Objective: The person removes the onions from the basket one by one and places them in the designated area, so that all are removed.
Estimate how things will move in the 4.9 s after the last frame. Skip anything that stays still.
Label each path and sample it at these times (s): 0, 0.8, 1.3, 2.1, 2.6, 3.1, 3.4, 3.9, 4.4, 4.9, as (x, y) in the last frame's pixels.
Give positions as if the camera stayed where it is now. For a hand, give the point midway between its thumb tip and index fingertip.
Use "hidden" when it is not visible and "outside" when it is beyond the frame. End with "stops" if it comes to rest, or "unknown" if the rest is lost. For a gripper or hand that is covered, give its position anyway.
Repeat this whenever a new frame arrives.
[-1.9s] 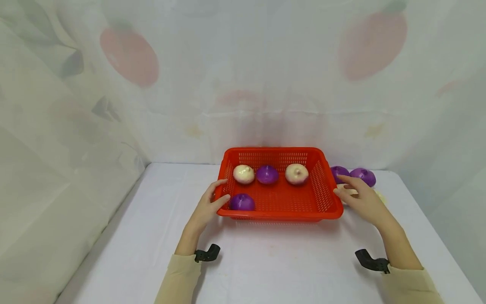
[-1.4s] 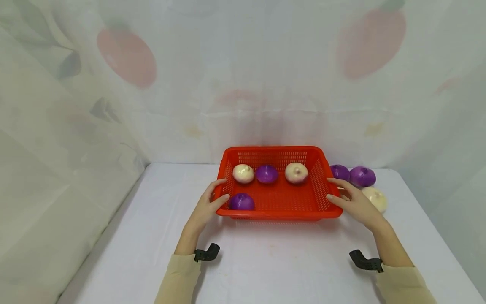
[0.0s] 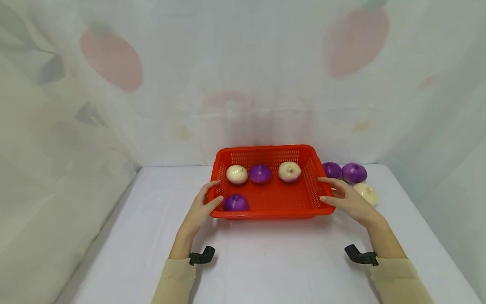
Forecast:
purple onion: (235, 204) (235, 204) (235, 204) (235, 204) (235, 204) (239, 199) (238, 191) (230, 181) (212, 173) (200, 173)
left hand: (215, 191) (215, 190) (213, 190) (233, 200) (238, 203) (241, 203) (240, 195) (230, 184) (212, 176) (201, 176)

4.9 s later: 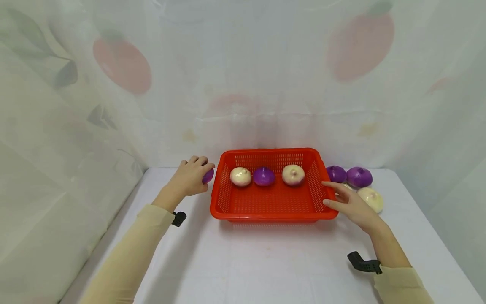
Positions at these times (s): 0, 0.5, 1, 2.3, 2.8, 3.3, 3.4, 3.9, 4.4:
purple onion: (204, 174) (201, 177) (204, 182) stops
left hand: (205, 177) (201, 179) (205, 182) (203, 164) (217, 156) (235, 158) (236, 160) (242, 167) (245, 174)

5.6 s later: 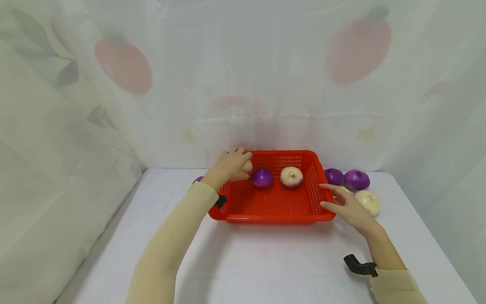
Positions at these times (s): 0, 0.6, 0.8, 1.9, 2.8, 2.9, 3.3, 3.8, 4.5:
white onion: (242, 166) (225, 160) (216, 160) (180, 178) (182, 187) stops
left hand: (244, 168) (225, 161) (215, 160) (179, 179) (180, 184) (178, 182) (180, 171) (202, 156) (240, 145)

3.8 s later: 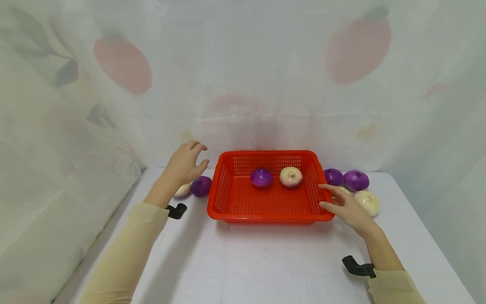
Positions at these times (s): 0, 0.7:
left hand: (201, 155) (239, 145)

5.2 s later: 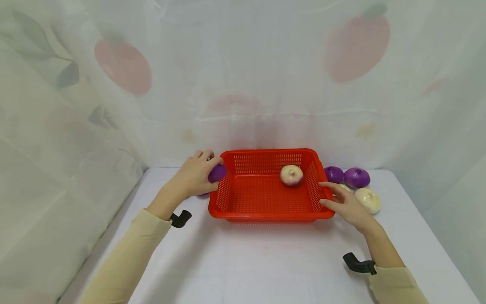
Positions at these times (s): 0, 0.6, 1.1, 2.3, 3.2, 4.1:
purple onion: (216, 173) (199, 185) (197, 198) (199, 203) (200, 206) hidden
left hand: (214, 174) (198, 186) (198, 200) (201, 206) (202, 183) (245, 170)

